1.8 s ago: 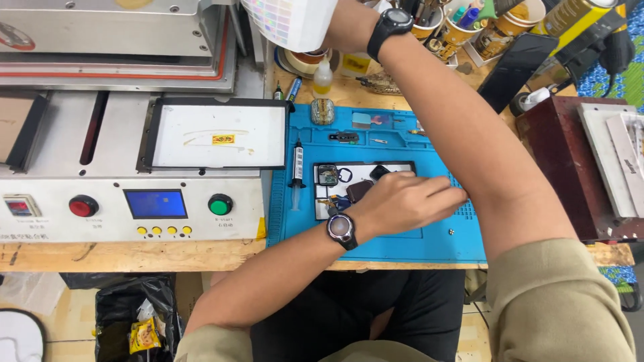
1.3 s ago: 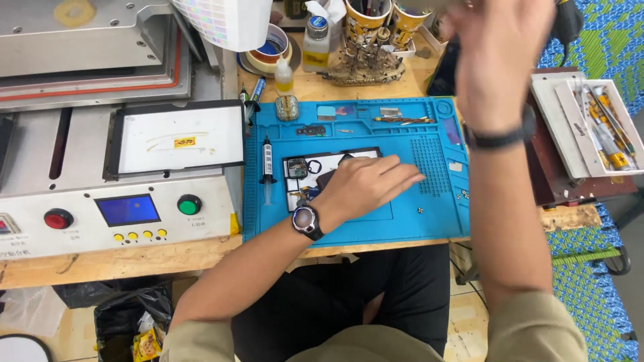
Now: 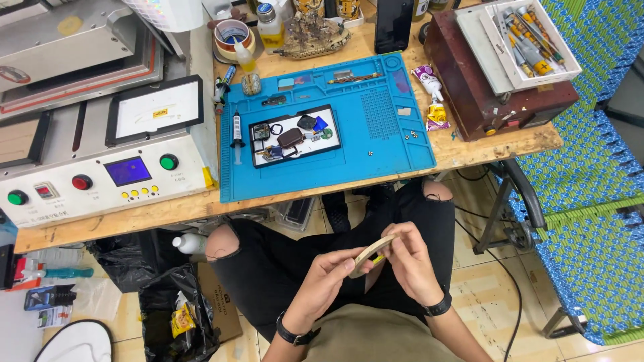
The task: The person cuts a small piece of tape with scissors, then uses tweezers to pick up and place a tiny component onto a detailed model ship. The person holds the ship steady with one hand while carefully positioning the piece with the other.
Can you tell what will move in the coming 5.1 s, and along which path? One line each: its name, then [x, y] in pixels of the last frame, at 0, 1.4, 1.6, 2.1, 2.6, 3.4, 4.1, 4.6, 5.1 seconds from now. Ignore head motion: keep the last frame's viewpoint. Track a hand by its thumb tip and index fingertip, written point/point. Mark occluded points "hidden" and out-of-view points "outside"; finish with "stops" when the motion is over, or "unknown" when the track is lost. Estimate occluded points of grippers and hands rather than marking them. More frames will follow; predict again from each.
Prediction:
thin beige tape roll: [373, 255] [356, 239] [356, 237] [354, 230] [351, 232] [301, 196] [321, 192] [326, 191] [331, 192]
left hand: [356, 262]/[368, 248] [341, 225]/[342, 223] [339, 224]/[340, 223] [330, 211]/[333, 206] [327, 219]/[329, 202] [296, 171]/[291, 157] [313, 164]/[309, 157] [319, 170]/[312, 154] [325, 173]/[317, 156]
right hand: [396, 240]/[389, 239] [354, 216]/[347, 207] [357, 215]/[352, 207] [356, 210]/[352, 203] [348, 202]/[343, 195] [314, 150]/[304, 138] outside unknown

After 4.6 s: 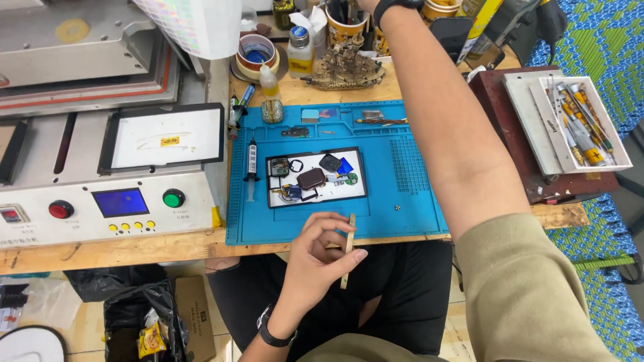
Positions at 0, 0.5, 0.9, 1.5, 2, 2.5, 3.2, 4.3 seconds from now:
gold-handled scissors: hidden [463, 85] [483, 257] [432, 259] [430, 256] [430, 255] [435, 255] [478, 305]
left hand: [364, 252]/[356, 231] [368, 255]/[360, 232] [369, 249]/[360, 232] [372, 254]/[365, 231] [374, 254]/[369, 232] [375, 254]/[369, 234] [375, 255]/[364, 224] [280, 14]/[288, 16]

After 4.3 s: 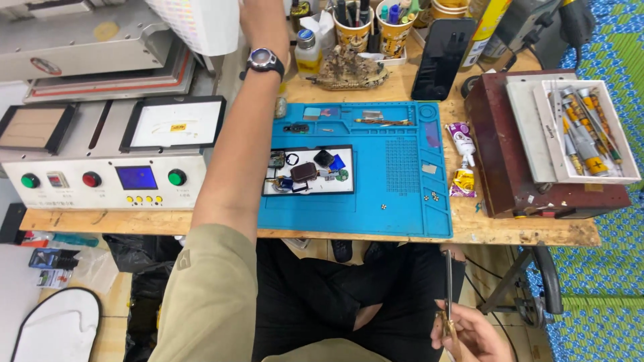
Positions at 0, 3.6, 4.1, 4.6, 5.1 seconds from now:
gold-handled scissors: [448, 307] hidden hidden [453, 34] [468, 284]
left hand: [279, 12]/[286, 13] [341, 145]/[346, 142] [344, 148]/[349, 144] [340, 147]/[345, 144] [334, 144]/[337, 138]

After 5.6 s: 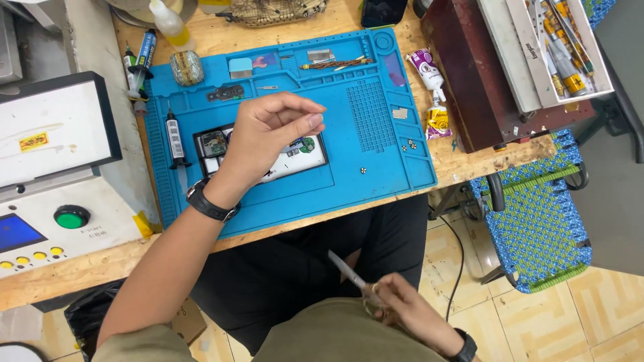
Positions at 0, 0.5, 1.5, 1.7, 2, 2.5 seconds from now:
gold-handled scissors: [362, 286] [371, 301] [397, 187] [399, 189] stops
left hand: [317, 120]/[321, 109] [331, 140]/[338, 129] [340, 155]/[351, 136] [339, 156]/[346, 144] [340, 155]/[346, 146] [340, 157]/[346, 151]
right hand: [380, 287]/[376, 294] [391, 327]/[381, 296] [407, 213]/[404, 184] [410, 212]/[405, 185] [411, 211]/[405, 185] [412, 212]/[408, 190]

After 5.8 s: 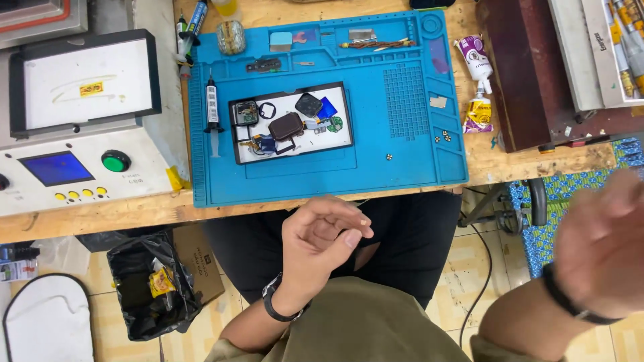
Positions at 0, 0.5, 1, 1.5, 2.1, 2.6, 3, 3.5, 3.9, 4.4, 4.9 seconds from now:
metal tweezers: hidden [478, 254] [469, 262] [464, 257] [496, 250] [515, 242] [517, 232] [471, 199] [462, 187] [453, 178] [451, 175]
tiny round black-and-gold component: [389, 157] [389, 157] [389, 157] [389, 157] [389, 157] [389, 157] [383, 167] [375, 179] stops
small piece of tape: hidden hidden [384, 250] [381, 248] [413, 237] [449, 217] [450, 207] [403, 179] [397, 166] [386, 160] [383, 160]
left hand: [359, 231]/[357, 218] [374, 253]/[353, 245] [373, 251]/[354, 241] [372, 250]/[353, 240] [346, 217]/[355, 224] [403, 163]/[393, 155] [403, 160]/[396, 162] [381, 165]/[379, 168] [376, 159]/[382, 157] stops
right hand: outside [461, 264]/[446, 244] [439, 269]/[422, 252] [435, 261]/[420, 248] [477, 253]/[462, 239] [502, 237]/[492, 228] [502, 227]/[488, 216] [458, 191]/[442, 187] [446, 176]/[432, 174] [430, 169]/[420, 168] [428, 165]/[418, 165]

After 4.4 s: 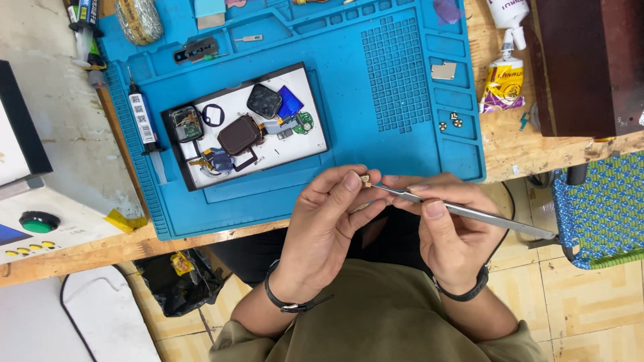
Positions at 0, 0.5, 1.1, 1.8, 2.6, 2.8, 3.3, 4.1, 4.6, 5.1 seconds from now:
metal tweezers: [463, 210] [460, 205] [458, 203] [460, 204] [468, 208] [472, 211] [550, 258] [448, 178] [371, 146] [363, 158]
tiny round black-and-gold component: [365, 180] [365, 178] [366, 178] [368, 180] [370, 182] [370, 182] hidden hidden hidden [266, 118]
left hand: [355, 178]/[365, 170] [355, 177]/[365, 170] [355, 177]/[367, 171] [358, 180]/[368, 171] [367, 190]/[371, 173] [369, 190]/[370, 175] [355, 195]/[354, 172] [307, 144]/[304, 124] [271, 114]/[277, 96] [243, 125]/[251, 110]
right hand: [429, 198]/[416, 192] [427, 191]/[414, 186] [428, 189]/[418, 183] [430, 191]/[417, 185] [432, 193]/[419, 187] [433, 195]/[420, 189] [516, 242]/[493, 207] [393, 149]/[399, 127] [300, 123]/[297, 105] [325, 154]/[323, 138]

